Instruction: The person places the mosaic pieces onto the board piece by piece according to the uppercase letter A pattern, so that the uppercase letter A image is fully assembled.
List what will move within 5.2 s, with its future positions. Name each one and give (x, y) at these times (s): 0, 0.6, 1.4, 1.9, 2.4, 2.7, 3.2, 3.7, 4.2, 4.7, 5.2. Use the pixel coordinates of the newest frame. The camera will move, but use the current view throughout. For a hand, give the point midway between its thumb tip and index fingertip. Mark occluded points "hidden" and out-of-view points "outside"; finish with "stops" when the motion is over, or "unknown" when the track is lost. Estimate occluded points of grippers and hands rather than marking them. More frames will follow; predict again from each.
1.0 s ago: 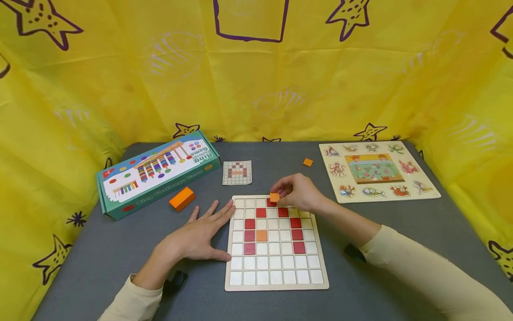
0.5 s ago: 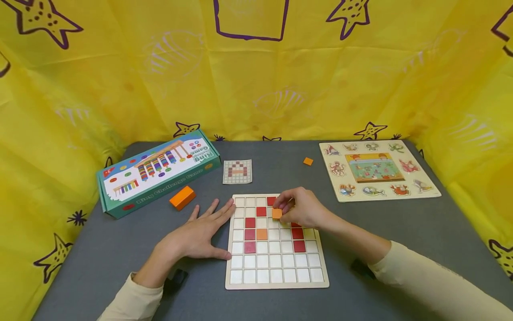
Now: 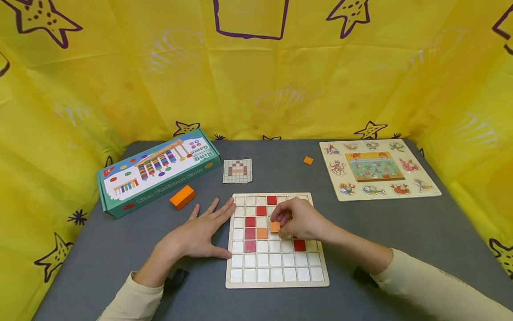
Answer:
orange square mosaic tile: (308, 160) (308, 160) (308, 160) (308, 160) (307, 160) (308, 160) (307, 161) (307, 162) (304, 166) (301, 175) (297, 189)
right hand: (276, 231) (275, 237) (276, 222) (294, 183) (304, 163) (305, 161) (305, 161) (306, 163) (302, 167) (298, 177) (295, 192)

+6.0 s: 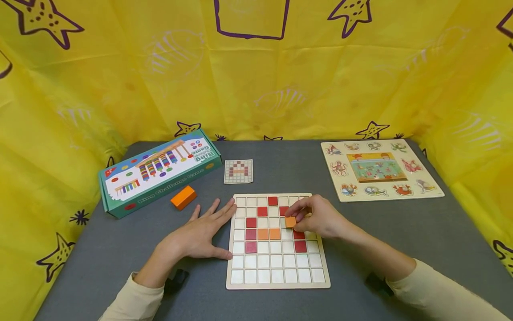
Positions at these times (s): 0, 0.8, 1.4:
orange square mosaic tile: (290, 221) (287, 233) (286, 233)
right hand: (288, 225) (287, 236) (288, 236)

